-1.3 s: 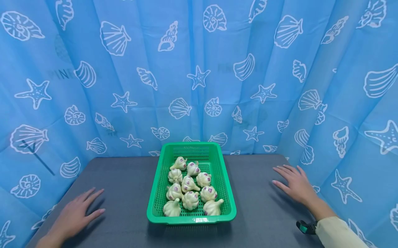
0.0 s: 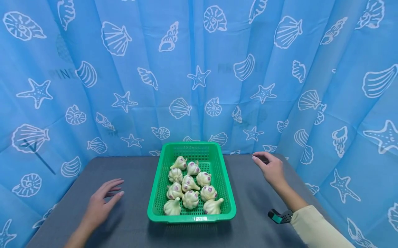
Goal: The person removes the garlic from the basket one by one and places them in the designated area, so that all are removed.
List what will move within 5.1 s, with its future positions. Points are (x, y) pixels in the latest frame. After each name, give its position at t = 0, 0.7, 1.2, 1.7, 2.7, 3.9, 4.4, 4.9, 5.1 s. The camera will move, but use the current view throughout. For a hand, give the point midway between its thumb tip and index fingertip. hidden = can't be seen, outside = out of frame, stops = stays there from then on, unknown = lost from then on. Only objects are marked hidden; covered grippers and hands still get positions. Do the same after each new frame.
left hand: (127, 185) (143, 182) (152, 183) (159, 185) stops
right hand: (257, 156) (240, 146) (226, 143) (215, 139) (198, 151) (190, 163) (188, 170) stops

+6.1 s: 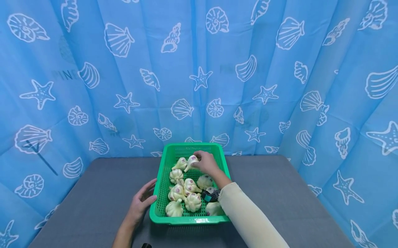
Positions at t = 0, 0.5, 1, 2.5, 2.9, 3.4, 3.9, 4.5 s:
white garlic bulb with purple marks: (193, 162) (197, 158) (203, 158) (236, 154) (240, 158) (242, 163) (242, 164) (239, 165)
right hand: (196, 159) (201, 155) (207, 155) (242, 152) (246, 157) (248, 162) stops

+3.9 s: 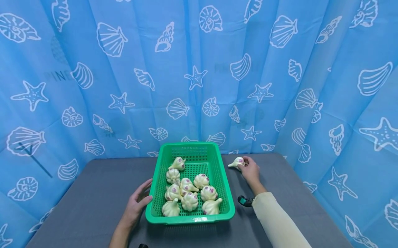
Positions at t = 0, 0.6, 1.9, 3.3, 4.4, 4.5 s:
right hand: (245, 161) (241, 161) (242, 163) (218, 164) (200, 164) (199, 166)

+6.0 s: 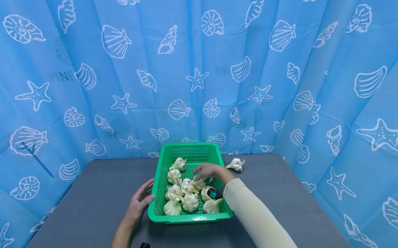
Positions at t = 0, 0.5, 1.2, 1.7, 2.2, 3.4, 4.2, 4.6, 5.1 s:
white garlic bulb with purple marks: (200, 182) (199, 183) (198, 179) (196, 173) (199, 163) (220, 144) (235, 150) (241, 153) (246, 156)
right hand: (197, 177) (197, 181) (198, 178) (197, 172) (199, 163) (221, 143) (238, 148) (244, 151) (251, 155)

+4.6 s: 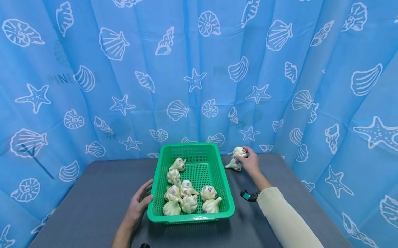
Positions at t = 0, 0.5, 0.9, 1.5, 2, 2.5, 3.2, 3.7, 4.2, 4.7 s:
white garlic bulb with purple marks: (239, 153) (245, 156) (250, 158) (252, 161) stops
right hand: (243, 151) (250, 154) (255, 157) (257, 161) (257, 162) (256, 162) (256, 163) (257, 165) (257, 166) (253, 166)

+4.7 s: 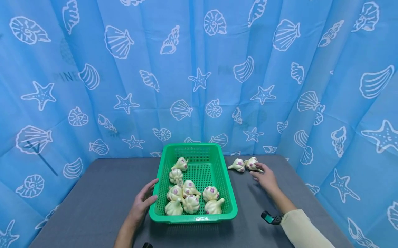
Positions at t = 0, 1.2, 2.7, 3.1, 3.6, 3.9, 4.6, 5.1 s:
right hand: (257, 168) (240, 165) (210, 173) (202, 175) (197, 175) (195, 176) (189, 183) (187, 186)

